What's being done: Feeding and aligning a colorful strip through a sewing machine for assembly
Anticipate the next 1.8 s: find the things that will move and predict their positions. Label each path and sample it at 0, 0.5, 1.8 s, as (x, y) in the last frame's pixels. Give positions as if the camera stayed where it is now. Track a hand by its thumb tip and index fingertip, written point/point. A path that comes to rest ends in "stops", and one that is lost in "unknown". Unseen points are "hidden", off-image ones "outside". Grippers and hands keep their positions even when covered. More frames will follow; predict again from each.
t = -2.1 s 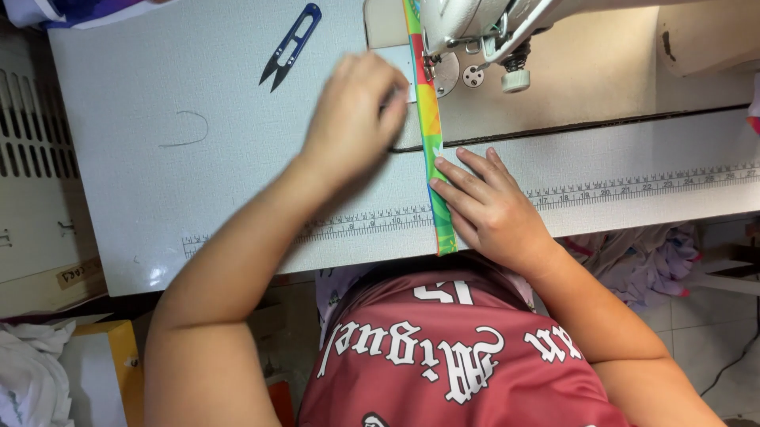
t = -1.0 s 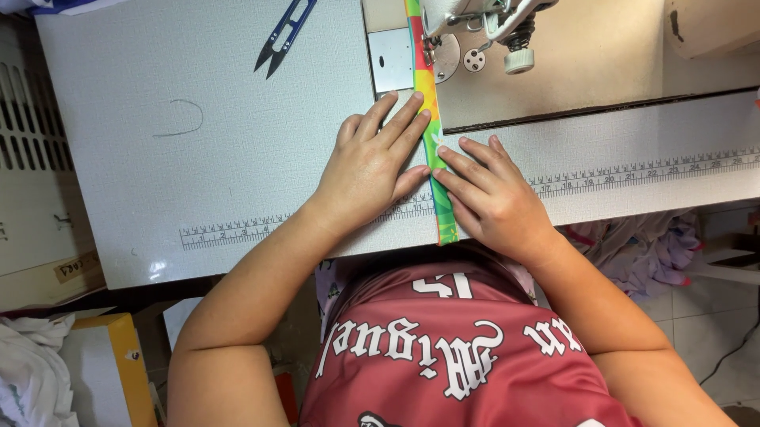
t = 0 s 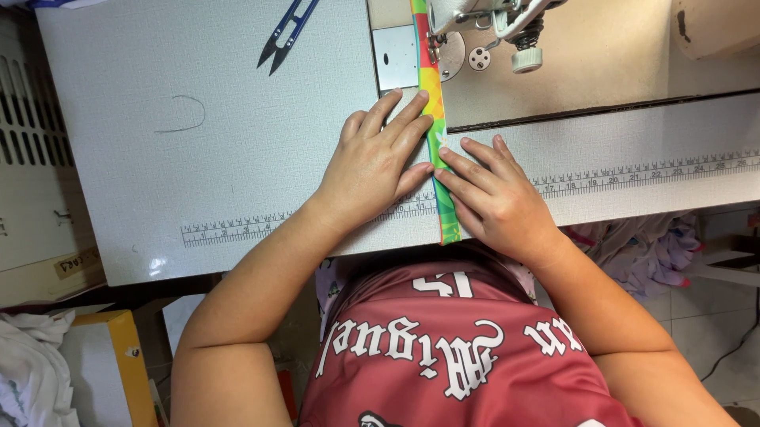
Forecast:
left hand: (433, 165)/(429, 119) (433, 164)/(429, 119) (428, 145)/(429, 106)
right hand: (450, 191)/(435, 171) (450, 191)/(435, 172) (438, 172)/(430, 147)

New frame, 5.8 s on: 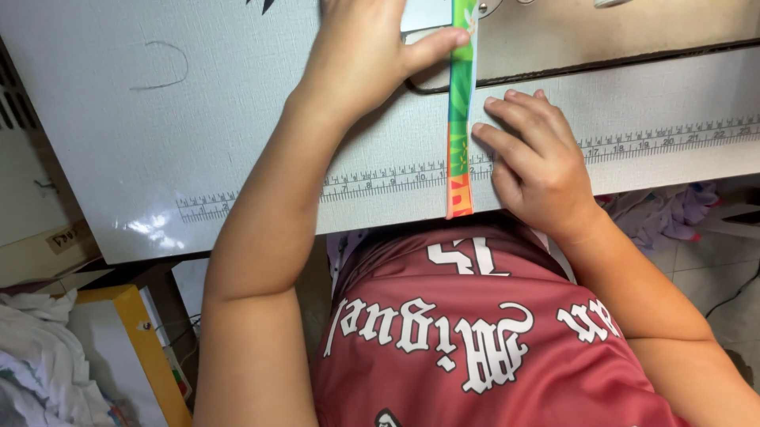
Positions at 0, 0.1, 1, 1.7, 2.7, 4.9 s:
right hand: (504, 143)/(480, 129) (513, 137)/(489, 127) (499, 125)/(475, 107) (488, 135)/(466, 116) (480, 131)/(461, 116) (492, 138)/(472, 127)

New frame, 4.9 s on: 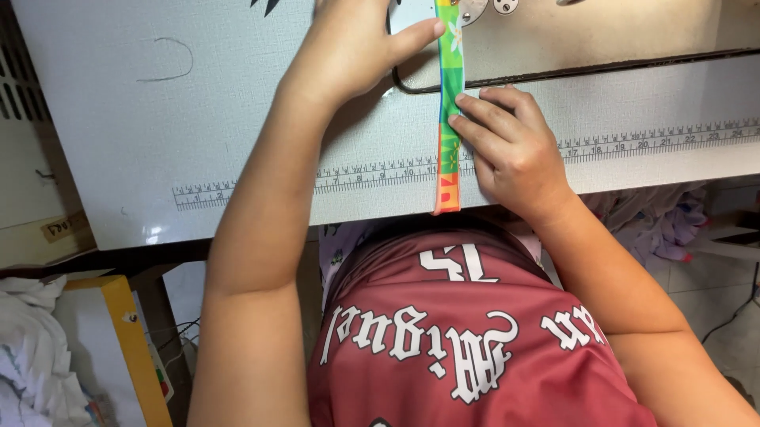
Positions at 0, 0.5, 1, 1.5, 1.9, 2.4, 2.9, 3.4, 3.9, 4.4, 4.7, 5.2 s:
left hand: (433, 35)/(400, 15) (466, 195)/(459, 178) (457, 180)/(448, 178) (464, 182)/(459, 178) (440, 64)/(430, 0) (438, 1)/outside (444, 9)/outside (433, 1)/outside (438, 2)/outside (438, 3)/outside stops
right hand: (474, 127)/(455, 117) (493, 123)/(467, 112) (511, 122)/(480, 114) (469, 122)/(453, 118) (462, 134)/(454, 126) stops

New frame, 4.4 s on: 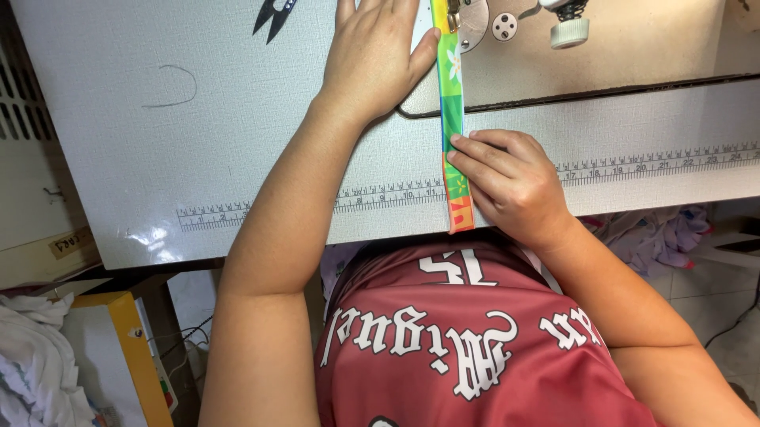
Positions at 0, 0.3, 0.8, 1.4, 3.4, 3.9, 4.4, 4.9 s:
colorful patterned fabric strip: (452, 120) (453, 120) (451, 119) (451, 117) (434, 102) (431, 104) (446, 113) (447, 118)
left hand: (436, 33)/(423, 2) (435, 30)/(424, 3) (436, 32)/(423, 1) (436, 33)/outside unknown
right hand: (462, 166)/(451, 154) (462, 166)/(450, 154) (462, 167)/(449, 153) (460, 167)/(449, 153) (444, 106)/(430, 96) (455, 117)/(442, 107) (476, 160)/(470, 150) (453, 188)/(462, 181)

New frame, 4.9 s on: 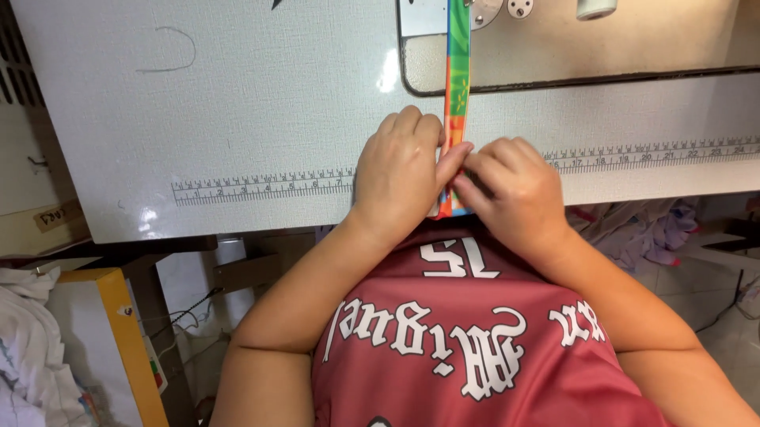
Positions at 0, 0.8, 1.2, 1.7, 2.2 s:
left hand: (466, 145)/(432, 143) (469, 155)/(444, 109) (476, 160)/(436, 104) (474, 191)/(451, 126) (468, 201)/(459, 173)
right hand: (460, 168)/(469, 161) (483, 141)/(485, 124) (470, 140)/(466, 130) (473, 156)/(461, 148) (476, 162)/(462, 161)

